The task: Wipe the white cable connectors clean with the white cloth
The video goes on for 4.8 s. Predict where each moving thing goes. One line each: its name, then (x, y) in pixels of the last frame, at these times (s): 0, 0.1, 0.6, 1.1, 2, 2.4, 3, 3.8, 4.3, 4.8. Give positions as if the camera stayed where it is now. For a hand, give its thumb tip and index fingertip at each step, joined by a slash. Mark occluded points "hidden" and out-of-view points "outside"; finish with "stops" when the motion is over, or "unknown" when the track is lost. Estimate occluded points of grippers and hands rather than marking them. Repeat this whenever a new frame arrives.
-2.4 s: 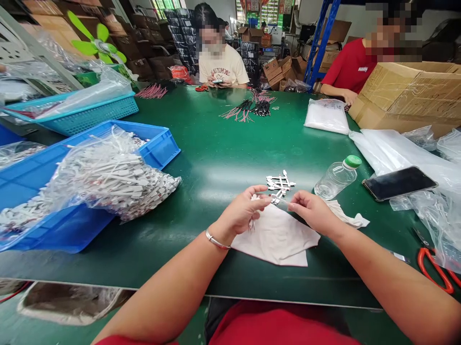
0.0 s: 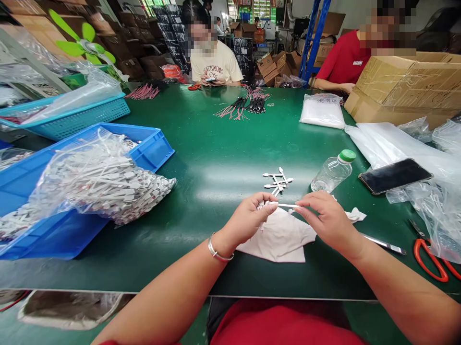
bunch of white cable connectors: (262, 213) (262, 218) (262, 221) (256, 219) (265, 210) (265, 210) (265, 212) (259, 224) (276, 215) (260, 196)
white cable connector: (286, 206) (285, 206) (282, 207) (284, 214) (292, 209) (293, 210) (293, 210) (269, 223) hidden hidden
left hand: (280, 203)/(277, 205) (279, 200)/(273, 208) (277, 196)/(270, 203) (269, 190)/(259, 198) (284, 211)/(282, 207) (284, 212)/(282, 209) (283, 212)/(282, 209) (282, 200)/(272, 211) (290, 204)/(280, 209) (269, 186)/(266, 187)
right hand: (297, 208)/(295, 210) (295, 208)/(295, 214) (289, 211)/(292, 221) (297, 209)/(299, 216) (304, 215)/(299, 206) (303, 215)/(300, 208) (302, 214)/(300, 208) (297, 221)/(301, 236) (282, 231)/(283, 237) (253, 218)/(247, 208)

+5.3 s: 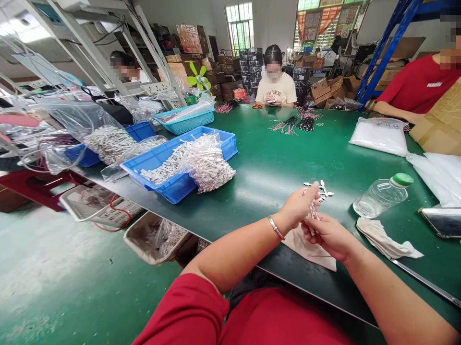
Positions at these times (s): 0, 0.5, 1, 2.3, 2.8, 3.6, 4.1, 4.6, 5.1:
bunch of white cable connectors: (312, 211) (306, 212) (307, 216) (318, 216) (305, 196) (267, 170) (200, 136) hidden hidden
left hand: (317, 185)/(318, 197) (307, 181)/(322, 197) (309, 186)/(321, 207) (316, 215)/(333, 219) (318, 194)/(319, 208) (279, 175)/(270, 180) (204, 146)/(199, 145) unknown
right hand: (301, 215)/(306, 225) (303, 213)/(298, 219) (300, 217)/(298, 223) (308, 221)/(301, 229) (314, 208)/(316, 206) (308, 221)/(315, 195) (304, 220)/(309, 196) (305, 219)/(309, 197) (353, 197)/(346, 202)

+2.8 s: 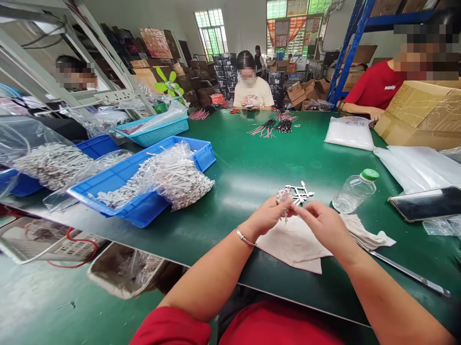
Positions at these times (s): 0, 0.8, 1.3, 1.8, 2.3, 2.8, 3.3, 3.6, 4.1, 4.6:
bunch of white cable connectors: (284, 202) (239, 181) (166, 150) hidden hidden hidden hidden hidden hidden hidden
white cable connector: hidden hidden hidden hidden hidden (303, 184) (306, 187) (310, 214) stops
left hand: (296, 199)/(299, 212) (253, 185)/(244, 192) (172, 160)/(166, 159) unknown
right hand: (294, 213)/(297, 210) (287, 229)/(290, 202) (285, 228)/(286, 203) (285, 227)/(286, 203) (328, 197)/(324, 202) (318, 216)/(314, 221) (323, 213)/(322, 207) (317, 221)/(313, 217) (318, 220)/(312, 218) (315, 221)/(316, 234)

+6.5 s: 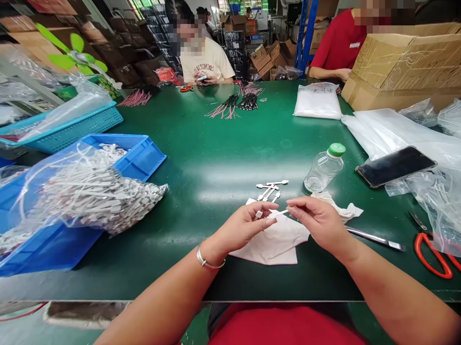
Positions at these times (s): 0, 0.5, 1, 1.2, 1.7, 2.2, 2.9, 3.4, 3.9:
white cable connector: (259, 214) (258, 217) (262, 223) (263, 227) (267, 230) stops
white cable connector: (279, 213) (280, 214) (280, 218) (281, 224) (288, 232) (291, 234) stops
slim metal utility knife: (375, 239) (375, 239) (360, 234) (354, 232) (340, 236) (298, 244) stops
left hand: (277, 220)/(279, 211) (277, 222)/(280, 216) (283, 232)/(274, 229) (286, 234)/(274, 232) (289, 241)/(281, 238) stops
right hand: (291, 209)/(286, 205) (292, 209)/(287, 207) (329, 199)/(325, 200) (349, 230)/(351, 229) (339, 246)/(335, 240) (299, 254)/(286, 237) (294, 252)/(281, 237) stops

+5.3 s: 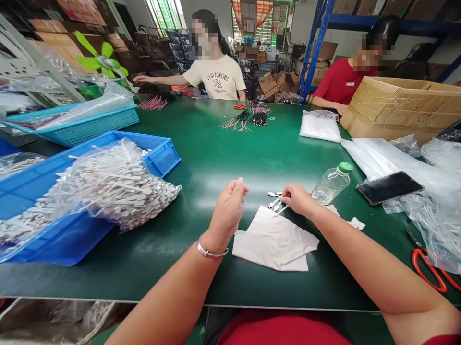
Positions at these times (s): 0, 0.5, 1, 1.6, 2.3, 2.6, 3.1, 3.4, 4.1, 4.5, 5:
white cable connector: (276, 195) (284, 203) (288, 210) (286, 220) (285, 218) (286, 218) (288, 225) stops
left hand: (247, 178)/(248, 191) (274, 210)/(270, 195) (283, 206)/(281, 216) (281, 206)/(274, 217) (283, 208)/(276, 217) (283, 210)/(279, 218) (288, 218)/(284, 223) (289, 219)/(285, 225) (291, 218)/(283, 225) (293, 218)/(285, 228) (291, 219)/(285, 229)
right hand: (282, 198)/(284, 200) (288, 203)/(289, 207) (298, 212)/(293, 217) (291, 209)/(286, 226) (288, 218)/(289, 224) (289, 218)/(287, 223) (290, 227)/(287, 231) (289, 228)/(289, 233) (288, 224)/(290, 234) (290, 210)/(291, 234) (290, 220)/(291, 233)

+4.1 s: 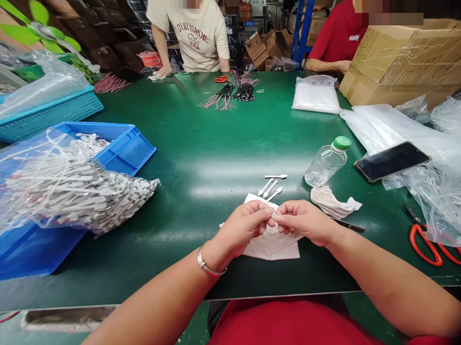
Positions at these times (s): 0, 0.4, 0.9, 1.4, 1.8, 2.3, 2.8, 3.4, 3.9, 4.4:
white cable connector: (274, 216) (276, 216) (273, 216) (275, 217) (274, 216) (274, 217) (241, 209) hidden hidden hidden
white cable connector: (274, 194) (274, 194) (274, 194) (274, 194) (274, 194) (274, 194) (273, 195) (276, 196) (274, 205) (278, 201)
left hand: (276, 209)/(269, 216) (278, 210)/(270, 221) (276, 211)/(271, 221) (277, 208)/(271, 221) (277, 209)/(269, 219) (276, 209)/(270, 220) (247, 190)/(243, 197) (274, 214)/(278, 199) (267, 211)/(275, 202) (271, 208)/(270, 202)
right hand: (272, 217)/(277, 225) (274, 201)/(278, 225) (273, 213)/(277, 225) (276, 221)/(273, 225) (275, 217)/(275, 226) (275, 220)/(274, 225) (280, 197)/(275, 193) (275, 205)/(278, 210) (284, 203)/(283, 199) (285, 203)/(284, 199)

